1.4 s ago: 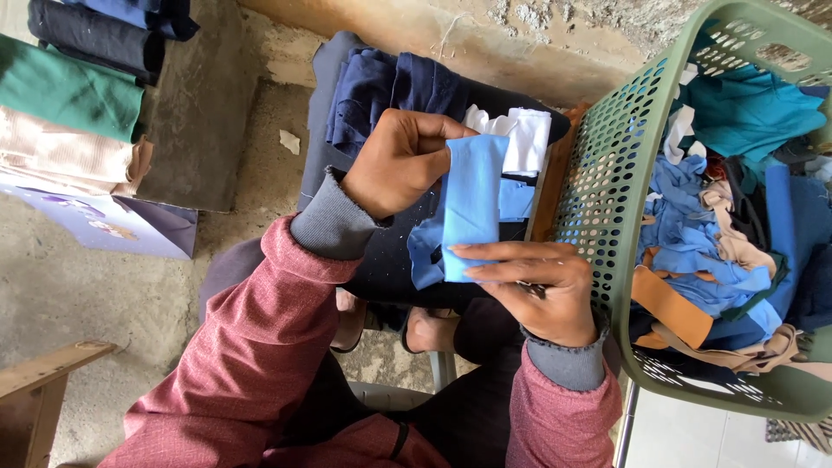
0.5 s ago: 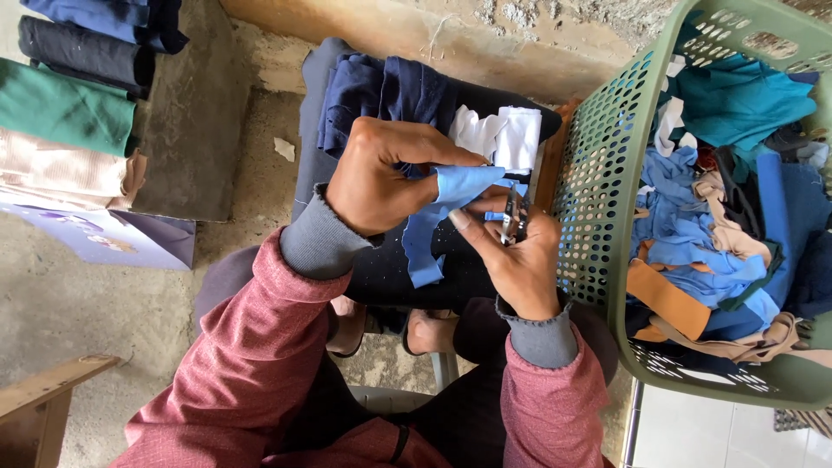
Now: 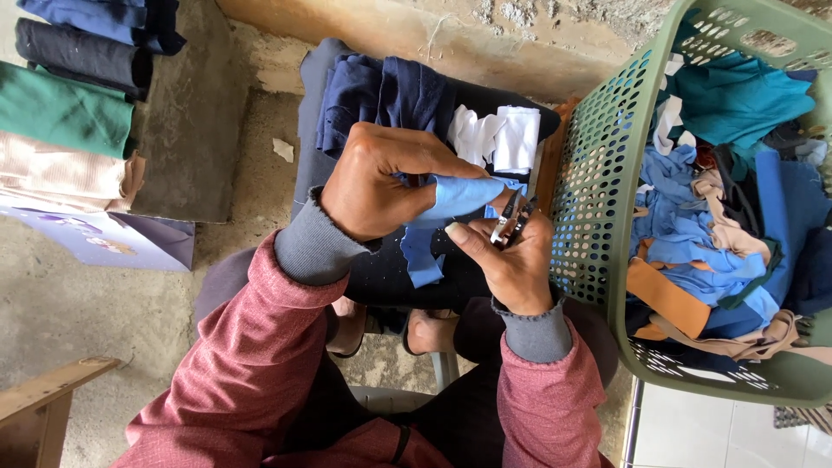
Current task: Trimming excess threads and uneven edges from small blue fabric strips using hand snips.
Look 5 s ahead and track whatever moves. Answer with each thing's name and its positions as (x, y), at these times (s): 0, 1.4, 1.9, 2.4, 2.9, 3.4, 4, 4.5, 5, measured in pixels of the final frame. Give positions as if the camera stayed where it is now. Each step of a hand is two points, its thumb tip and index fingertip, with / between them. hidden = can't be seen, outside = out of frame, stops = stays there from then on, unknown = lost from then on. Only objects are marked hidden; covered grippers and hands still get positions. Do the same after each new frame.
light blue fabric strip: (458, 199) (467, 196) (453, 197) (453, 194) (488, 254) (500, 250) (499, 244) (474, 249) (469, 244)
metal thread snips: (508, 220) (521, 212) (497, 222) (503, 215) (577, 210) (596, 232) (597, 233) (550, 262) (533, 216)
left hand: (464, 175)/(484, 168) (480, 192)/(478, 159) (451, 154)/(453, 165) (471, 164)/(471, 152) (464, 322)/(459, 184) (467, 295)/(460, 286) (438, 289)/(485, 270) (492, 235)/(491, 220) (492, 251)/(495, 211)
right hand: (450, 225)/(463, 206) (451, 203)/(477, 228) (439, 228)/(468, 247) (450, 220)/(476, 241) (520, 192)/(522, 192) (525, 200)/(540, 206) (522, 203)/(540, 209) (492, 216)/(498, 229) (483, 200)/(476, 188)

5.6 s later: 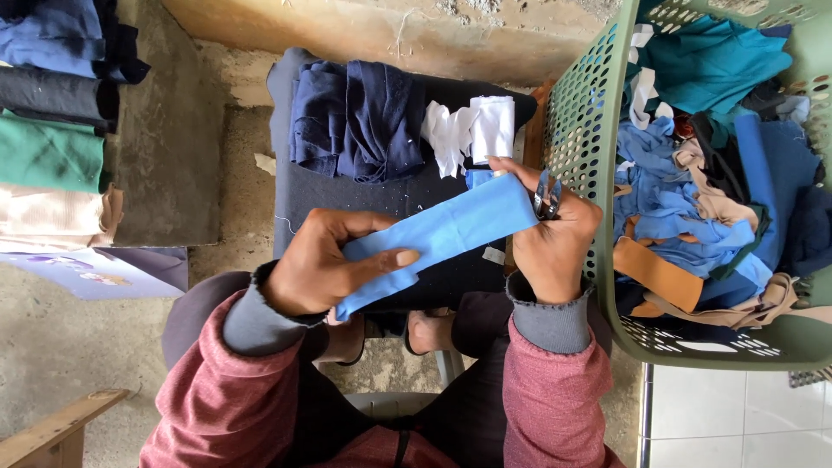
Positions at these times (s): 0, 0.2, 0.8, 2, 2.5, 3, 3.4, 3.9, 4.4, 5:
light blue fabric strip: (439, 234) (435, 237) (370, 216) (362, 165) (406, 207) (444, 231) (447, 228) (423, 206) (396, 189) (396, 180)
metal thread snips: (546, 196) (552, 196) (483, 216) (451, 239) (492, 226) (510, 220) (510, 217) (480, 222) (459, 232) (475, 220)
left hand: (414, 258)/(412, 245) (401, 256)/(401, 249) (334, 204)/(344, 168) (336, 107)/(309, 45) (366, 174)/(397, 139) (424, 257)/(449, 192) (426, 220)/(442, 186) (415, 188)/(422, 164) (372, 141)/(380, 119) (373, 149)/(390, 130)
right hand: (504, 179)/(498, 163) (509, 179)/(506, 162) (443, 212)/(446, 236) (407, 256)/(457, 278) (454, 243)/(468, 240) (482, 238)/(483, 239) (481, 237)/(457, 223) (428, 237)/(437, 237) (408, 249)/(437, 271) (419, 220)/(431, 227)

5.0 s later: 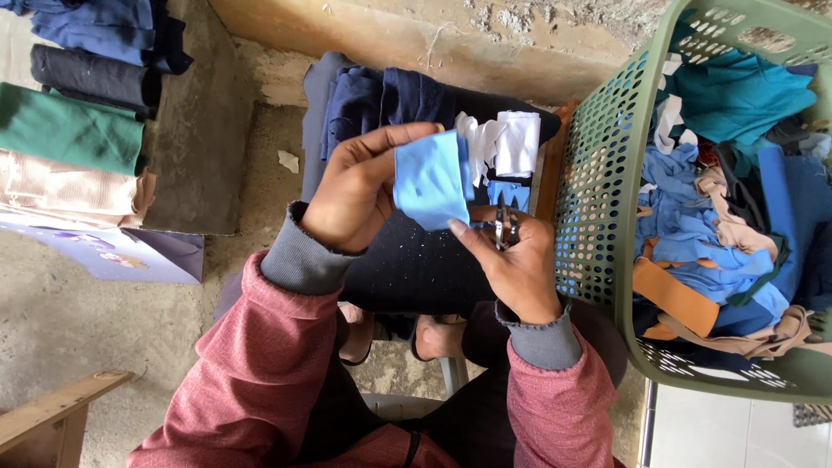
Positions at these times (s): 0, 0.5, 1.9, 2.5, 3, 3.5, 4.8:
light blue fabric strip: (433, 179) (460, 243) (471, 244) (477, 254) (474, 268) (468, 276) (424, 254)
metal thread snips: (506, 224) (547, 238) (541, 211) (569, 211) (576, 229) (590, 229) (565, 239)
left hand: (415, 148)/(431, 132) (431, 242)/(474, 207) (471, 252)/(468, 239) (456, 276)/(495, 222) (447, 288)/(502, 218) (459, 298)/(509, 216) (419, 252)/(467, 157)
right hand: (451, 219)/(462, 227) (513, 213)/(501, 211) (510, 204)/(511, 173) (503, 211)/(542, 161) (501, 212)/(533, 198) (549, 199)/(537, 205) (502, 231)/(512, 216)

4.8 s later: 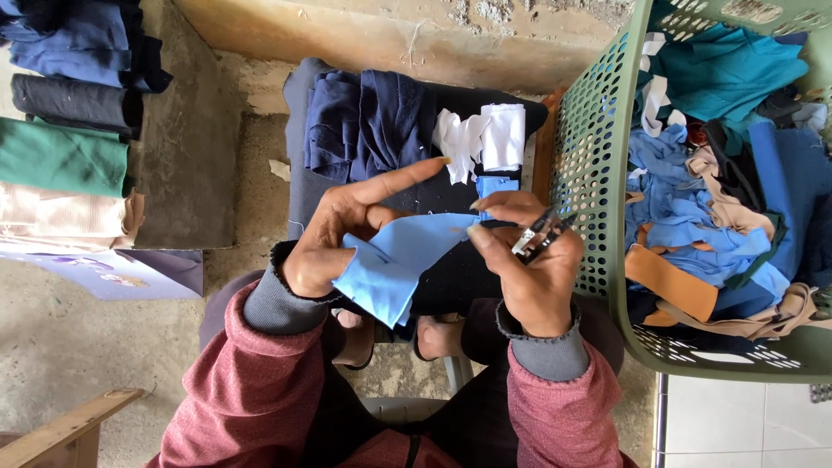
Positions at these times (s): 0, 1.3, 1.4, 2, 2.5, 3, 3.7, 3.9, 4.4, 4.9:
light blue fabric strip: (397, 260) (399, 246) (399, 246) (404, 243) (408, 229) (457, 249) (438, 218) (430, 217) (423, 205) (419, 216)
metal thread snips: (541, 235) (534, 256) (526, 266) (519, 253) (544, 214) (543, 216) (477, 276) (471, 276) (529, 226) (520, 245)
left hand: (387, 260)/(434, 158) (380, 238)/(426, 143) (377, 235)/(425, 143) (382, 226)/(436, 151) (369, 217)/(431, 149) (418, 260)/(463, 209) (417, 203)/(444, 198) (398, 195)/(438, 188) (435, 222)/(426, 167) (439, 218)/(429, 190)
right hand: (477, 231)/(486, 215) (499, 218)/(497, 220) (474, 235)/(485, 225) (475, 228)/(479, 228) (499, 212)/(488, 194) (509, 194)/(502, 203) (431, 259)/(422, 248) (434, 260)/(425, 248) (490, 229)/(488, 207) (453, 248)/(468, 215)

